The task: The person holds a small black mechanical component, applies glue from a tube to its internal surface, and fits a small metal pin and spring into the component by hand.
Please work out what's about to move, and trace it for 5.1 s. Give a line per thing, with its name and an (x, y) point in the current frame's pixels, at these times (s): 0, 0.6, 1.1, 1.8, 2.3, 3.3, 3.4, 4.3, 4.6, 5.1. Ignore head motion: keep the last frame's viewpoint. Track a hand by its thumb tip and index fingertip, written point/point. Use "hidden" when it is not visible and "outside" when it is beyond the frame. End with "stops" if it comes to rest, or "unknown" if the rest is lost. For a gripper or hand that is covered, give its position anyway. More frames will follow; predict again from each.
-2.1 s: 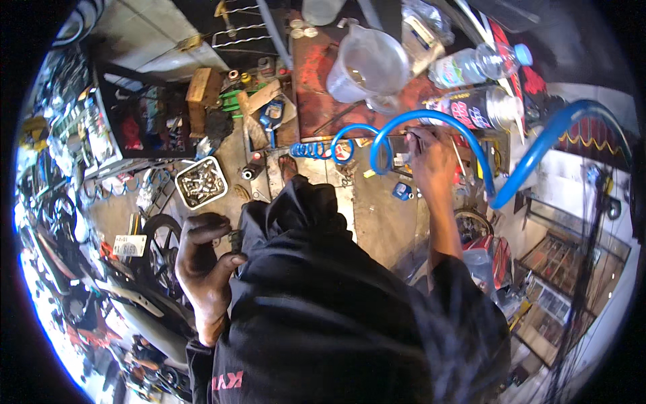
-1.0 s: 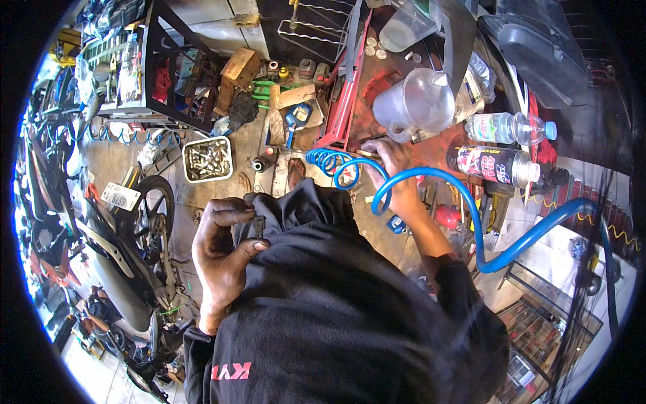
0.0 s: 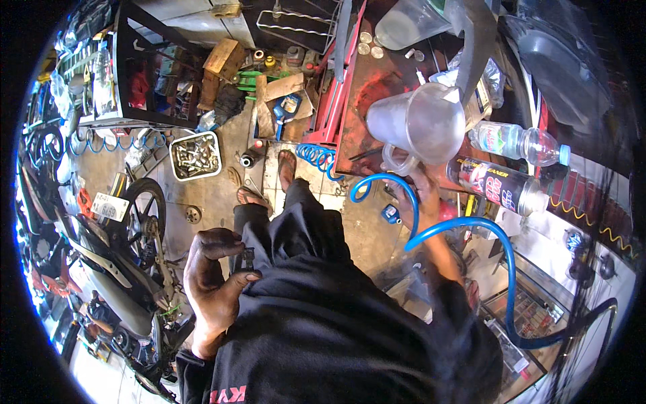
small black switch component: (248, 259) (283, 269) (273, 289) (190, 313) (142, 343) (92, 309) (91, 308) (89, 301) (90, 302) (83, 308)
left hand: (264, 278)/(239, 249) (289, 288)/(271, 260) (277, 306)/(257, 282) (201, 321)/(177, 307) (149, 345)/(136, 338) (87, 317)/(87, 311) (87, 316)/(86, 310) (86, 298)/(90, 304) (87, 300)/(92, 306) (81, 307)/(86, 311)
right hand: (394, 182)/(394, 163) (388, 247)/(392, 235) (350, 226)/(355, 215) (298, 182)/(300, 171) (219, 257)/(218, 250) (143, 115)/(146, 112) (144, 115)/(146, 112) (148, 113)/(158, 105) (147, 113)/(153, 107) (125, 128)/(128, 124)

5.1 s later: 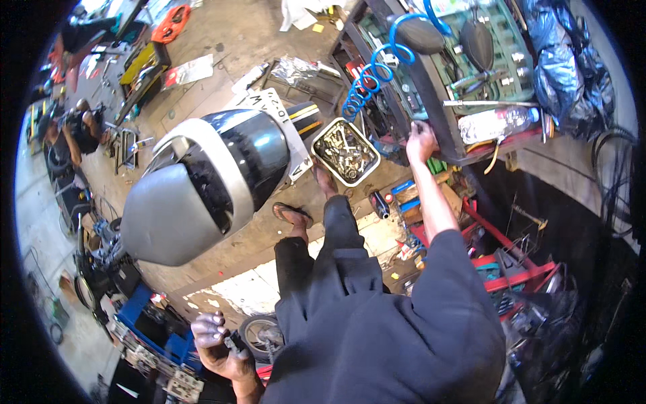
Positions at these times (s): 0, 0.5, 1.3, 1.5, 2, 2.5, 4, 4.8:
small black switch component: (234, 343) (266, 374) outside outside outside outside outside outside
left hand: (247, 352)/(222, 339) (283, 377)/(246, 374) outside outside outside outside outside outside
right hand: (412, 123)/(414, 123) (333, 303)/(338, 299) outside outside outside outside outside outside

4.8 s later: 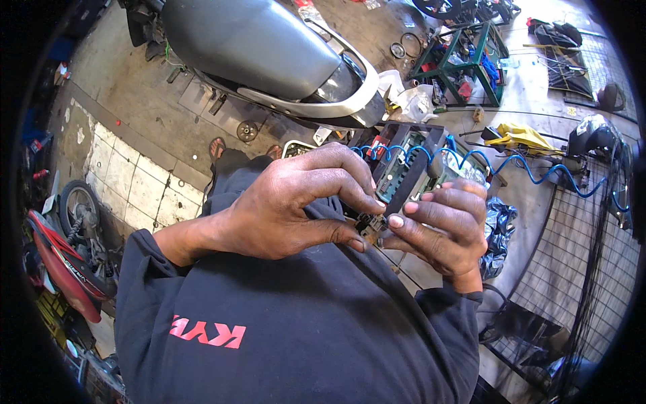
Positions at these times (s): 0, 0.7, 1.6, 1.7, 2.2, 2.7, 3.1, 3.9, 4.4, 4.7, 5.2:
small black switch component: (370, 225) (346, 206) (41, 183) (32, 189) hidden hidden hidden hidden hidden hidden hidden
left hand: (353, 250)/(373, 211) (335, 239)/(350, 190) (47, 198)/(38, 176) (37, 199)/(28, 183) unknown
right hand: (386, 242)/(389, 221) (401, 191)/(410, 167) (220, 147)/(215, 140) (218, 141)/(219, 135) (188, 101)/(188, 100) (91, 88)/(93, 87) (79, 63)/(82, 60) unknown

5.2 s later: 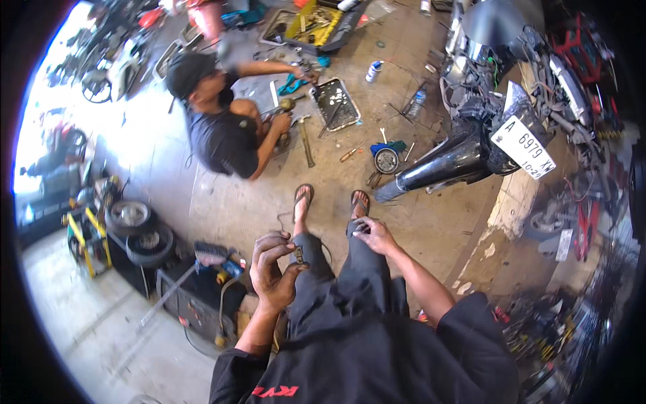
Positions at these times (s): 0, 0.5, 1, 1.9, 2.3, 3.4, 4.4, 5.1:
small black switch component: (299, 255) (319, 174) (331, 149) (345, 162) stops
white glue tube: hidden (338, 143) (338, 143) (356, 170) (355, 169) stops
left hand: (312, 267)/(292, 250) (317, 179)/(318, 169) (331, 153)/(331, 146) (345, 168)/(345, 158) stops
right hand: (357, 236)/(358, 225) (341, 169)/(345, 167) (338, 149)/(345, 141) (359, 176)/(365, 171) (359, 176)/(367, 173) stops

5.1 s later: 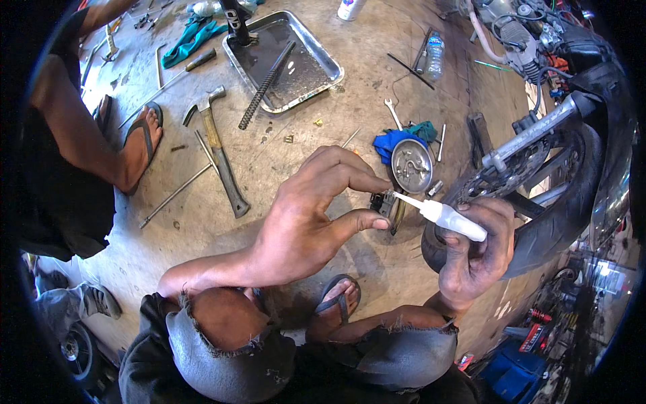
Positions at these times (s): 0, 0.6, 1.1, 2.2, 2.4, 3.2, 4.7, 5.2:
small black switch component: (383, 204) (383, 204) (381, 205) (374, 202) (373, 200) (355, 196) (372, 221) (370, 223)
white glue tube: (448, 218) (433, 211) (435, 215) (441, 188) (385, 145) (342, 132) (352, 131) (352, 131)
left hand: (378, 228)/(383, 189) (378, 228)/(384, 189) (377, 230)/(382, 191) (369, 225)/(371, 189) (368, 224)/(368, 187) (352, 223)/(352, 180) (361, 236)/(366, 232) (357, 237)/(356, 227)
right hand: (440, 227)/(466, 207) (438, 227)/(465, 207) (444, 230)/(468, 213) (442, 196)/(444, 180) (386, 155)/(394, 143) (344, 138)/(348, 127) (364, 244)/(412, 202) (365, 245)/(404, 204)

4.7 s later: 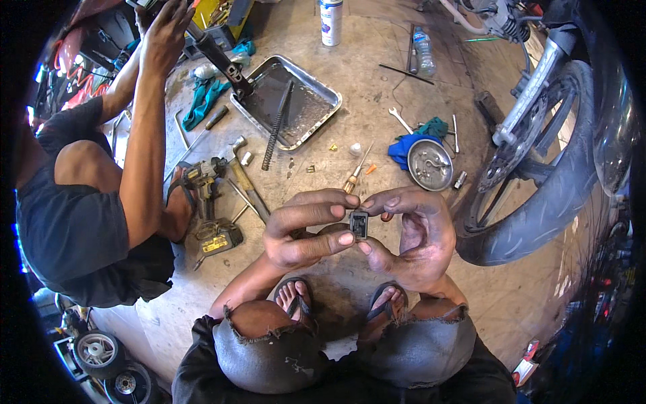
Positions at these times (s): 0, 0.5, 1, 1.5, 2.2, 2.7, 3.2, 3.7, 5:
small black switch component: (358, 224) (359, 227) (371, 226) (383, 220) (377, 229) (376, 228) (371, 223) (377, 226) (379, 220)
left hand: (358, 239)/(350, 234) (357, 241)/(345, 232) (354, 245)/(368, 244) (363, 240)/(344, 190) (365, 244)/(355, 217) (365, 243)/(350, 214) (360, 235)/(353, 218) (364, 239)/(359, 223) (357, 223)/(360, 201)
right hand: (358, 245)/(387, 200) (359, 246)/(380, 204) (371, 246)/(380, 214) (379, 235)/(393, 202) (378, 244)/(391, 214) (377, 249)/(395, 210) (411, 231)/(412, 228) (373, 247)/(411, 211) (365, 241)/(427, 188)

